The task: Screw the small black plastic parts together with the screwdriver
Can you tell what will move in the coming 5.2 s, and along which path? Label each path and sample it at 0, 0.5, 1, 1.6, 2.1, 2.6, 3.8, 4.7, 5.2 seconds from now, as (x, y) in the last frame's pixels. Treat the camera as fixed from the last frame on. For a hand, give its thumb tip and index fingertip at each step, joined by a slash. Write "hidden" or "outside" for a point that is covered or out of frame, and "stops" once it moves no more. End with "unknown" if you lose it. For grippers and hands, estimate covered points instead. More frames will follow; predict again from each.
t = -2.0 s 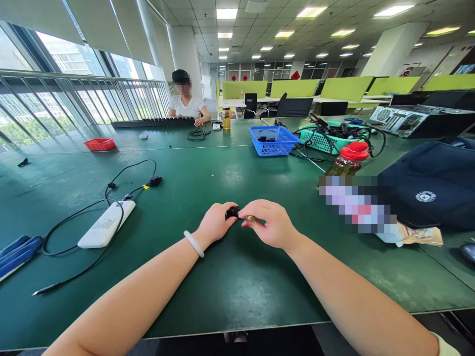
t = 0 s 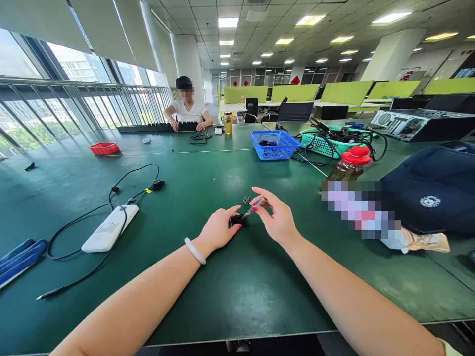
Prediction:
small screwdriver: (255, 206) (250, 209) (254, 206) (257, 209) (251, 205) (249, 206) (262, 194) (263, 201) (266, 200)
left hand: (239, 225)/(241, 207) (239, 226)/(244, 207) (239, 226)/(242, 207) (239, 226)/(242, 209) (239, 226)/(242, 208) (240, 227)/(243, 206) (226, 214)/(223, 198) (247, 230)/(250, 216) (178, 214)/(187, 206)
right hand: (254, 205)/(250, 191) (249, 211)/(240, 198) (255, 205)/(248, 195) (261, 204)/(251, 198) (249, 202)/(248, 195) (251, 204)/(244, 200) (266, 191)/(266, 190) (268, 194)/(265, 193) (273, 191)/(269, 189)

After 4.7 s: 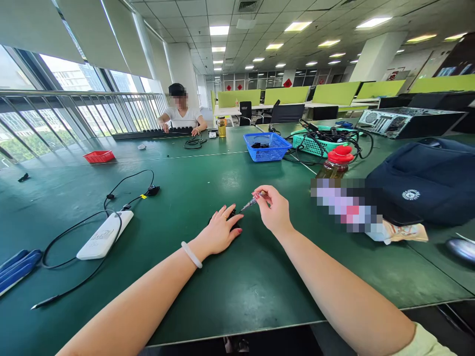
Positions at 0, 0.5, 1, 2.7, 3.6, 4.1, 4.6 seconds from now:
left hand: (240, 230)/(243, 216) (173, 218)/(182, 210) (158, 206)/(153, 208) unknown

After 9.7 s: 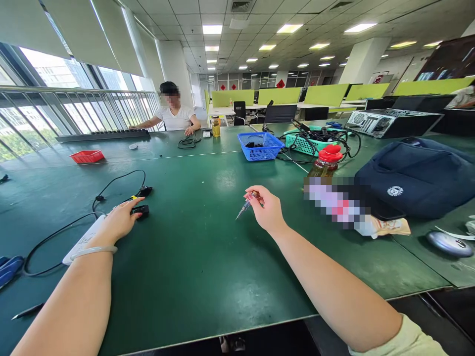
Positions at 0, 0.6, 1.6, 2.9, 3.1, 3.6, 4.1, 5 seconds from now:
small screwdriver: (246, 204) (246, 204) (238, 209) (237, 209) (235, 210) (233, 214) (235, 206) (236, 207)
small black plastic assembly: (140, 211) (139, 213) (225, 218) stops
left hand: (139, 211)/(142, 198) (143, 212)/(142, 204) (228, 222)/(229, 215) stops
right hand: (250, 197)/(245, 193) (249, 197)/(244, 192) (240, 209)/(234, 209) (240, 209)/(230, 207) (238, 211)/(227, 209) (232, 215)/(223, 214) (236, 207)/(229, 201) (236, 208)/(230, 205)

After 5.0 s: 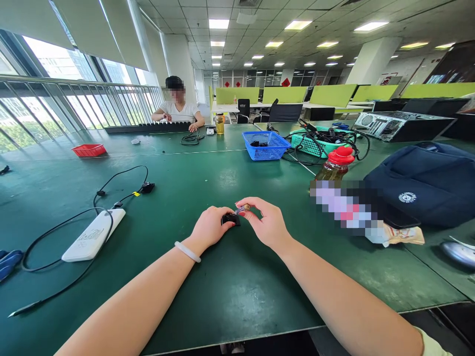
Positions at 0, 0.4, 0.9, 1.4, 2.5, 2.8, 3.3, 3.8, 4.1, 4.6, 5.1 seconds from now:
right hand: (243, 210)/(237, 206) (245, 206)/(243, 198) (244, 208)/(240, 202) (247, 207)/(243, 205) (249, 208)/(239, 208) (250, 207)/(242, 207) (249, 208)/(241, 208) (251, 208)/(242, 207) (250, 208)/(241, 208) (247, 208)/(241, 205) (245, 211)/(236, 210)

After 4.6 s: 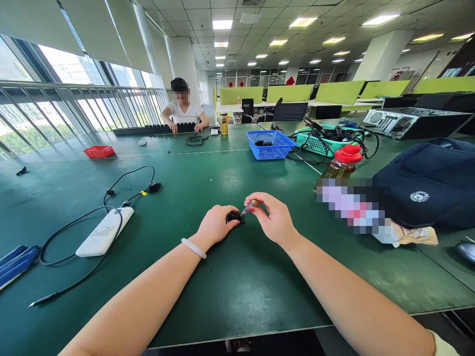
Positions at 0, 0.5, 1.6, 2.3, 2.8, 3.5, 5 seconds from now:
small screwdriver: (249, 206) (247, 210) (248, 207) (248, 208) (247, 208) (242, 217) (249, 207)
right hand: (252, 206)/(246, 203) (250, 209)/(241, 208) (248, 207)/(246, 205) (254, 206)/(248, 201) (252, 208)/(245, 205) (247, 218)/(236, 217) (254, 202)/(249, 196)

